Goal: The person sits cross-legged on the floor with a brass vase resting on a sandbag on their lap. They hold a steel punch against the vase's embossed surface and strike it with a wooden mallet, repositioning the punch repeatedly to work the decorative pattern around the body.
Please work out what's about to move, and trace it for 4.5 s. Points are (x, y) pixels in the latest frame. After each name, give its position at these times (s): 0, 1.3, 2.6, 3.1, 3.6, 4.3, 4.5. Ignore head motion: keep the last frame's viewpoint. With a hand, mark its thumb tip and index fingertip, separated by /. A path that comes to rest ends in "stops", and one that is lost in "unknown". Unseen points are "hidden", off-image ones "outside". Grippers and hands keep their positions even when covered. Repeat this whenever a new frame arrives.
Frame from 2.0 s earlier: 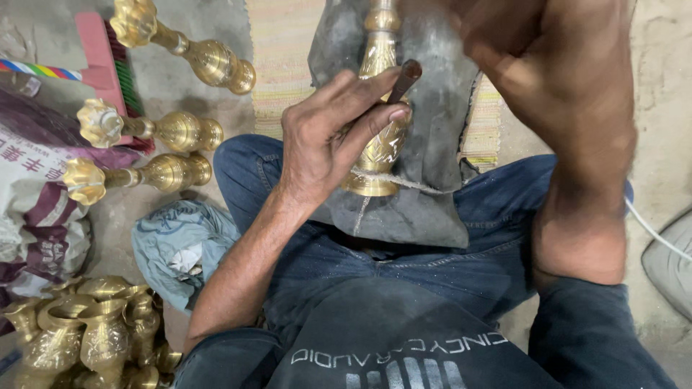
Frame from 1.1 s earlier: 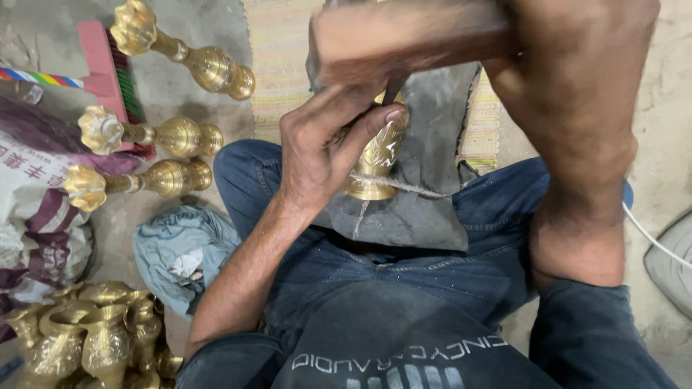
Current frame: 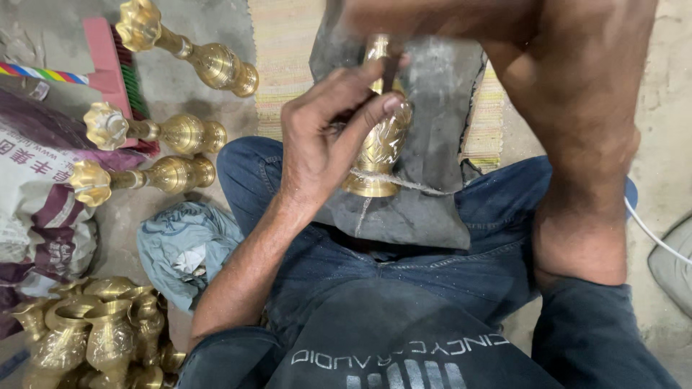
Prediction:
steel punch: (389, 78) (402, 88) (397, 84) (317, 135) (454, 221) (324, 113) (337, 110)
wooden mallet: (449, 16) (424, 34) (424, 31) (384, 28) (378, 67) (376, 55) (374, 55)
left hand: (398, 110)/(389, 85) (402, 115)/(397, 69) (403, 105)/(393, 60) (346, 136)/(344, 119) (438, 214)/(465, 207) (346, 128)/(332, 111) (363, 126)/(348, 110)
right hand: (504, 48)/(519, 17) (486, 45)/(499, 19) (482, 31)/(506, 14) (388, 99)/(402, 36) (397, 118)/(415, 70) (395, 122)/(412, 63) (395, 119)/(408, 59)

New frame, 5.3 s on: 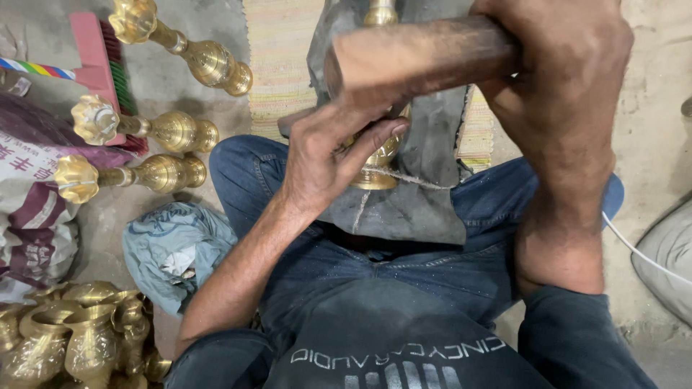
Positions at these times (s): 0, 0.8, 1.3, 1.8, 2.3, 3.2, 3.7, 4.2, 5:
steel punch: (394, 111) (403, 100) (400, 101) (401, 95) (400, 92) (402, 93) (404, 95) (397, 99) (397, 92)
wooden mallet: (427, 56) (457, 37) (427, 52) (438, 41) (480, 33) (507, 35) (460, 37) (422, 51) (474, 31)
left hand: (395, 130)/(391, 101) (398, 130)/(394, 92) (399, 128)/(392, 91) (400, 127)/(394, 91) (399, 126)/(392, 86) (398, 127)/(393, 88) (398, 128)/(393, 90) (397, 126)/(392, 86) (392, 122)/(391, 82)
right hand: (497, 64)/(494, 32) (493, 68)/(493, 23) (493, 63)/(506, 25) (489, 65)/(500, 30) (489, 61)/(499, 23) (480, 58)/(496, 44) (476, 55)/(495, 43) (474, 59)/(488, 34) (479, 47)/(507, 27)

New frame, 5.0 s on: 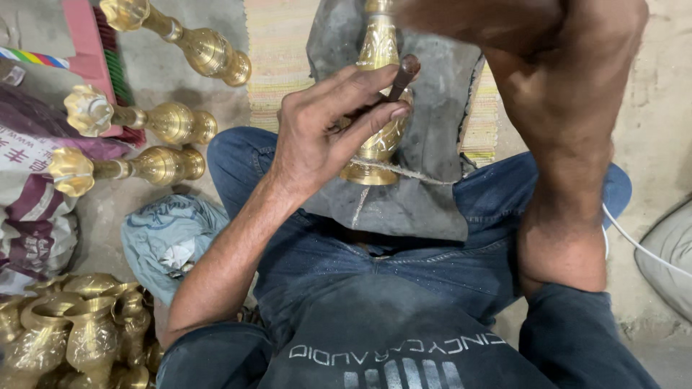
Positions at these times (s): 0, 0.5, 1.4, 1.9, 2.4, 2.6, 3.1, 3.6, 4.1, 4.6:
steel punch: (400, 83) (396, 94) (402, 90) (408, 82) (409, 84) (411, 85) (401, 98) (397, 99) (394, 100) (351, 157)
wooden mallet: (481, 19) (426, 43) (422, 41) (446, 24) (507, 34) (507, 35) (438, 43) (410, 68) (452, 39) (380, 29)
left hand: (394, 115)/(393, 73) (396, 118)/(388, 78) (399, 116)/(395, 75) (401, 115)/(402, 69) (399, 117)/(401, 74) (400, 116)/(402, 72) (396, 122)/(398, 90) (393, 117)/(401, 89) (385, 118)/(389, 86) (371, 142)/(356, 127)
right hand: (486, 36)/(516, 15) (489, 42)/(512, 14) (484, 42)/(510, 21) (488, 42)/(516, 32) (489, 49)/(517, 25) (485, 54)/(509, 23) (488, 54)/(498, 3) (498, 62)/(496, 37) (466, 50)/(493, 28) (387, 102)/(410, 43)

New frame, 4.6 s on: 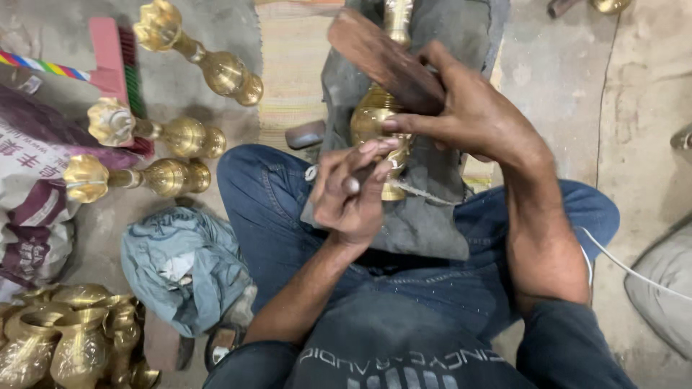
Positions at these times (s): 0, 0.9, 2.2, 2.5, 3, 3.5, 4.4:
steel punch: (359, 177) (377, 113) (396, 125) (399, 113) (398, 119) (401, 114) (400, 122)
wooden mallet: (389, 63) (443, 45) (444, 85) (468, 61) (438, 76) (461, 58) (459, 65)
left hand: (378, 164)/(365, 150) (385, 131)/(372, 102) (400, 143)/(397, 112) (400, 142)/(394, 112) (399, 141)/(392, 111) (401, 144)/(393, 115) (400, 149)/(392, 116)
right hand: (393, 128)/(416, 76) (492, 79)/(503, 33) (506, 79)/(511, 58) (505, 91)/(506, 68) (505, 92)/(512, 54) (504, 88)/(503, 61) (487, 83)/(495, 58)

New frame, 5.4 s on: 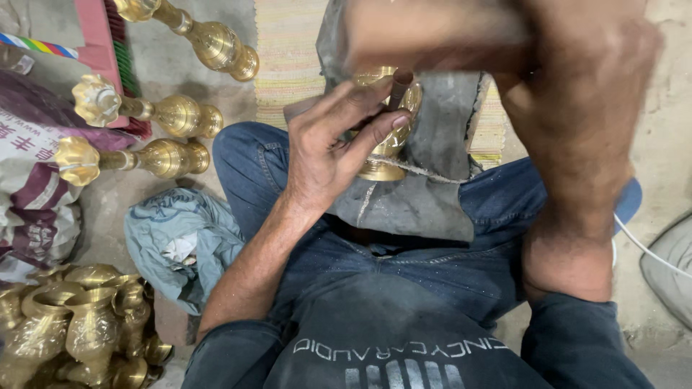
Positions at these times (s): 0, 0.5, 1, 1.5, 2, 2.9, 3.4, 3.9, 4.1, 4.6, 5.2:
steel punch: (398, 93) (399, 96) (394, 109) (396, 98) (392, 115) (396, 110) (395, 105) (394, 99) (396, 103) (389, 109) (387, 106)
wooden mallet: (443, 36) (473, 21) (428, 65) (454, 36) (417, 72) (439, 44) (420, 72) (454, 34) (464, 30) (428, 62) (425, 61)
left hand: (400, 124)/(389, 91) (400, 125)/(391, 90) (398, 129)/(390, 94) (395, 130)/(386, 95) (394, 134)/(387, 102) (393, 135)/(389, 101) (395, 133)/(391, 98) (392, 131)/(390, 94) (392, 131)/(388, 94) (392, 127)/(385, 91) (389, 126)/(385, 90)
right hand: (520, 61)/(515, 19) (503, 47)/(506, 21) (493, 55)/(502, 33) (513, 78)/(509, 50) (506, 71)/(502, 50) (505, 56)/(502, 34) (493, 49)/(494, 26) (498, 45)/(501, 25) (507, 57)/(502, 32) (516, 54)/(505, 36) (514, 72)/(510, 25)

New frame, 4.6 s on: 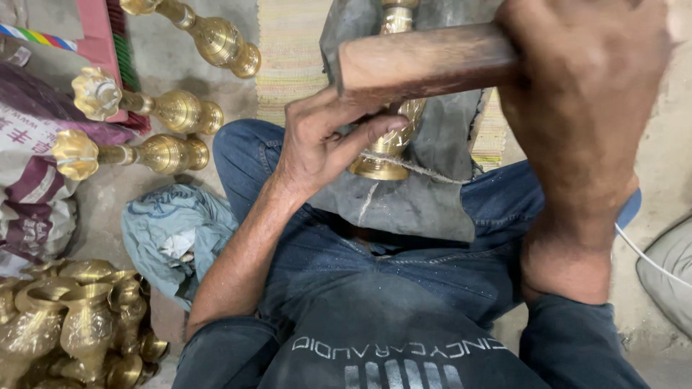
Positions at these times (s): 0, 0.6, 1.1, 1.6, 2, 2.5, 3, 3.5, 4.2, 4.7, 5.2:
steel punch: (393, 109) (390, 106) (393, 94) (393, 92) (393, 86) (353, 141) (419, 111) (414, 84) (414, 81) (410, 82) (408, 93)
wooden mallet: (432, 63) (430, 61) (452, 37) (442, 38) (464, 23) (402, 31) (411, 20) (467, 13) (518, 23) (521, 26) (449, 44)
engraved brass vase: (390, 106) (390, 106) (390, 106) (390, 106) (390, 106) (387, 97) stops
left hand: (395, 127)/(389, 91) (392, 126)/(389, 90) (391, 124)/(386, 91) (390, 121)/(386, 87) (392, 117)/(389, 81) (397, 137)/(390, 126) (429, 144)/(431, 108) (410, 116)/(409, 77) (410, 115)/(407, 76) (407, 117)/(406, 73) (405, 121)/(403, 85)
right hand: (521, 57)/(511, 38) (519, 75)/(516, 27) (508, 57)/(516, 22) (503, 63)/(521, 7) (502, 50)/(521, 3) (395, 101)/(441, 12) (411, 81)/(439, 26) (516, 32)/(542, 5) (505, 51)/(514, 19) (490, 46)/(516, 18) (483, 41)/(514, 18)

